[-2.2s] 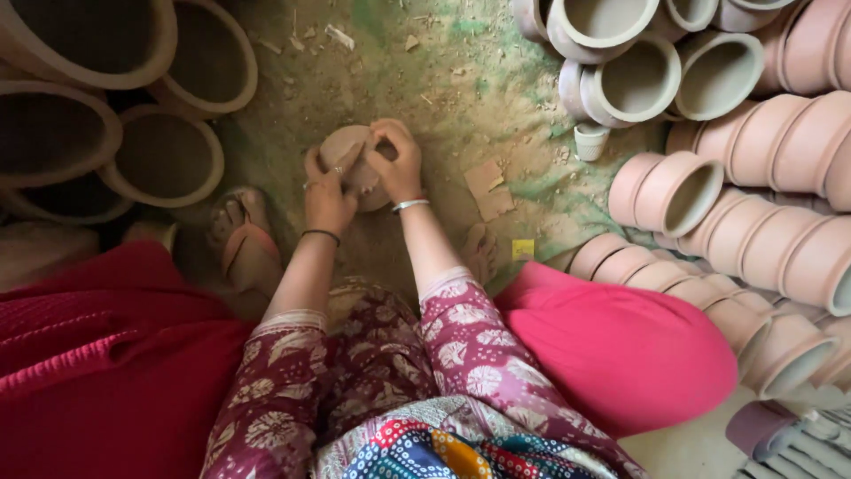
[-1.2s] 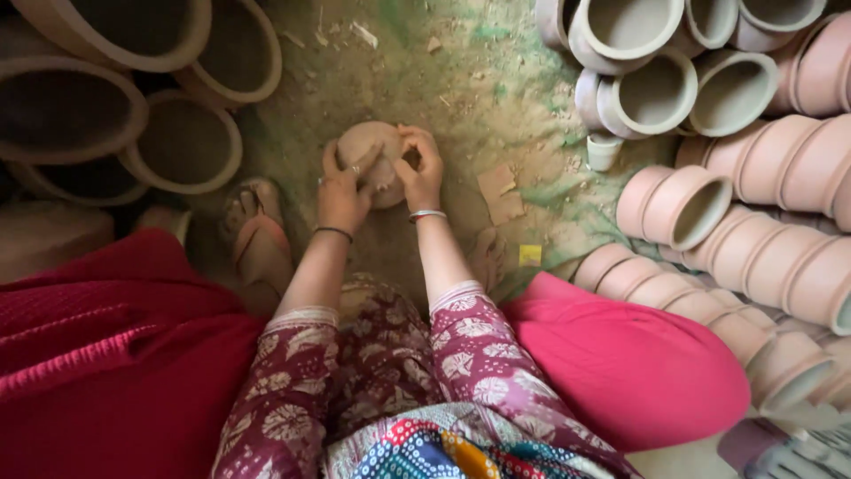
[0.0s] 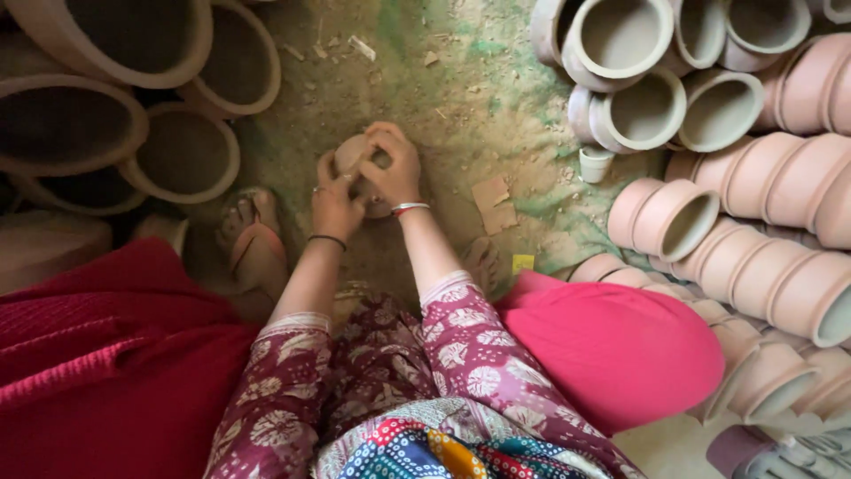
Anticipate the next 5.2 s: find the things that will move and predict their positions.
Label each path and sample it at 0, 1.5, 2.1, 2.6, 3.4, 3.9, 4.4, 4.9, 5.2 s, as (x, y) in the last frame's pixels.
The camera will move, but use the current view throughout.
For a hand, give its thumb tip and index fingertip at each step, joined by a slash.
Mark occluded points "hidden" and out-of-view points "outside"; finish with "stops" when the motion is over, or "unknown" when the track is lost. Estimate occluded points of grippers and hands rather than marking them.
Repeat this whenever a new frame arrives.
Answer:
round clay pot: (366, 173) (509, 247) (494, 225) (500, 225) (513, 263) (493, 271) (503, 257) (486, 254) (486, 273)
ring-shaped metal scraper: (380, 158) (500, 361) (618, 318) (622, 351) (540, 371) (562, 299) (505, 372) (495, 362) (532, 308)
left hand: (367, 194)/(365, 157) (436, 221)/(475, 205) (415, 209)/(461, 184) (445, 217)/(489, 197) (449, 227)/(494, 211) (470, 240)/(497, 234) (439, 221)/(477, 216) (426, 218)/(470, 215) (455, 241)/(484, 243)
right hand: (364, 159)/(371, 144) (472, 338)/(518, 346) (638, 333)/(639, 290) (622, 384)/(655, 315) (511, 361)/(552, 342) (547, 303)/(568, 269) (480, 351)/(536, 336) (471, 339)/(518, 331) (500, 303)/(539, 287)

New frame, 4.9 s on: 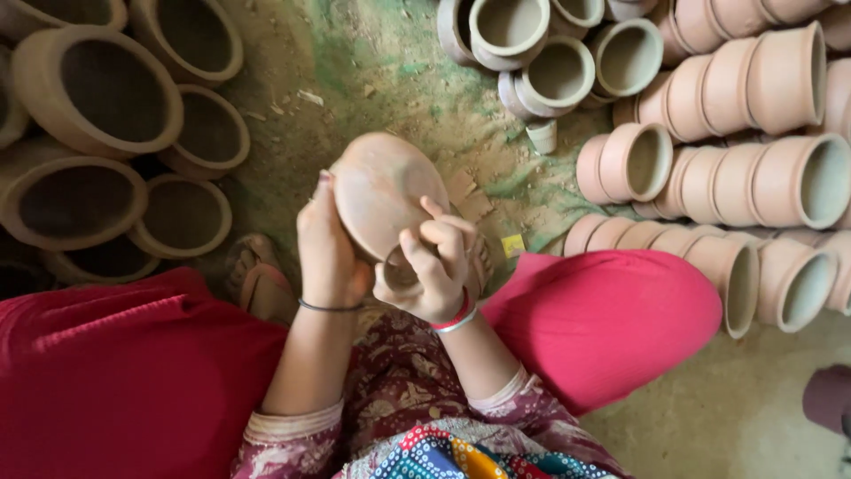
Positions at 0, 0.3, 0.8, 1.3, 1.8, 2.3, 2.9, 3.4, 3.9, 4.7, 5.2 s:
round clay pot: (388, 196) (400, 216) (417, 226) (384, 193) (380, 195) (407, 204) (370, 190) (371, 191) (401, 209) (364, 195) (395, 220)
ring-shaped metal scraper: (403, 267) (427, 218) (411, 224) (394, 231) (392, 240) (391, 244) (389, 250) (400, 226) (451, 165) (409, 213) (446, 181)
left hand: (322, 174)/(363, 167) (359, 192)/(392, 193) (384, 208)/(406, 225) (339, 178)/(376, 190) (326, 182)/(363, 179) (399, 218)/(393, 248) (304, 178)/(345, 164) (316, 186)/(356, 181) (377, 214)/(392, 231) (328, 182)/(361, 185) (358, 209)/(383, 230)
right hand: (381, 256)/(406, 230) (400, 223)/(424, 197) (438, 181)/(440, 180) (380, 224)/(410, 195) (372, 235)/(405, 202) (428, 190)/(450, 166) (367, 249)/(395, 212) (379, 229)/(405, 199) (442, 166)/(439, 163) (394, 205)/(418, 186) (427, 174)/(437, 175)

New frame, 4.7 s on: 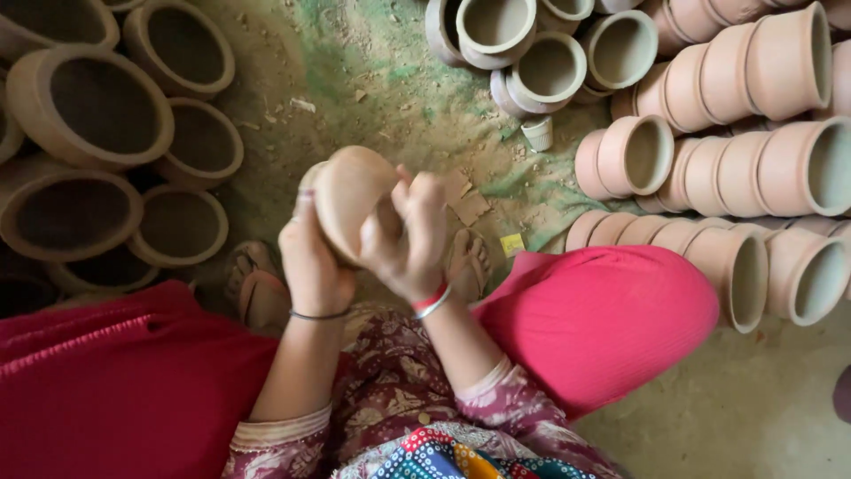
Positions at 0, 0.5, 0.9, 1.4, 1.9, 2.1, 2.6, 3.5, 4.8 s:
round clay pot: (351, 202) (382, 226) (371, 212) (361, 214) (359, 202) (355, 202) (349, 198) (360, 206) (389, 189)
ring-shaped metal scraper: (390, 218) (432, 186) (413, 200) (392, 208) (372, 242) (375, 243) (372, 259) (390, 212) (467, 173)
left hand: (315, 191)/(349, 193) (345, 216)/(371, 236) (347, 202)/(371, 215) (332, 202)/(363, 211) (322, 198)/(355, 194) (316, 201)/(353, 208) (292, 194)/(331, 188) (327, 201)/(361, 213) (328, 192)/(350, 170)
right hand: (374, 211)/(397, 192) (412, 180)/(423, 181) (395, 190)/(408, 173) (364, 210)/(391, 199) (353, 238)/(382, 208) (357, 237)/(383, 215) (349, 262)/(373, 232) (366, 216)/(390, 200) (485, 159)/(462, 159)

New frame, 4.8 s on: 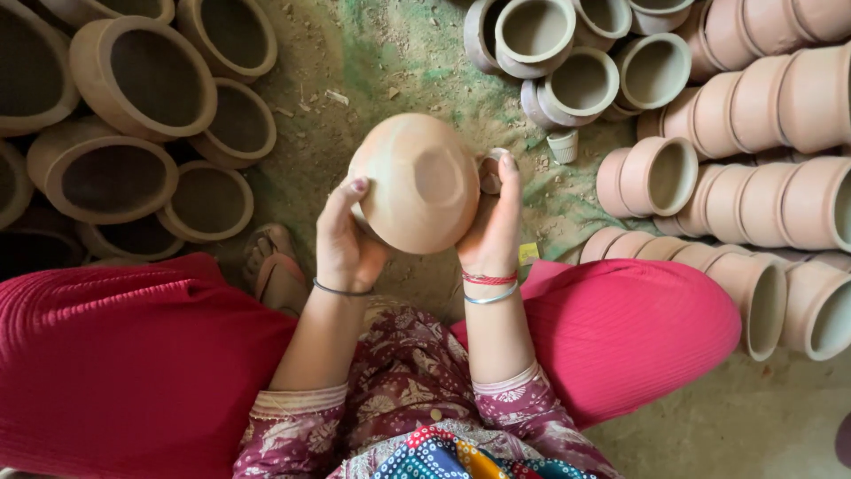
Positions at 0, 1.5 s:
round clay pot: (414, 182) (418, 202)

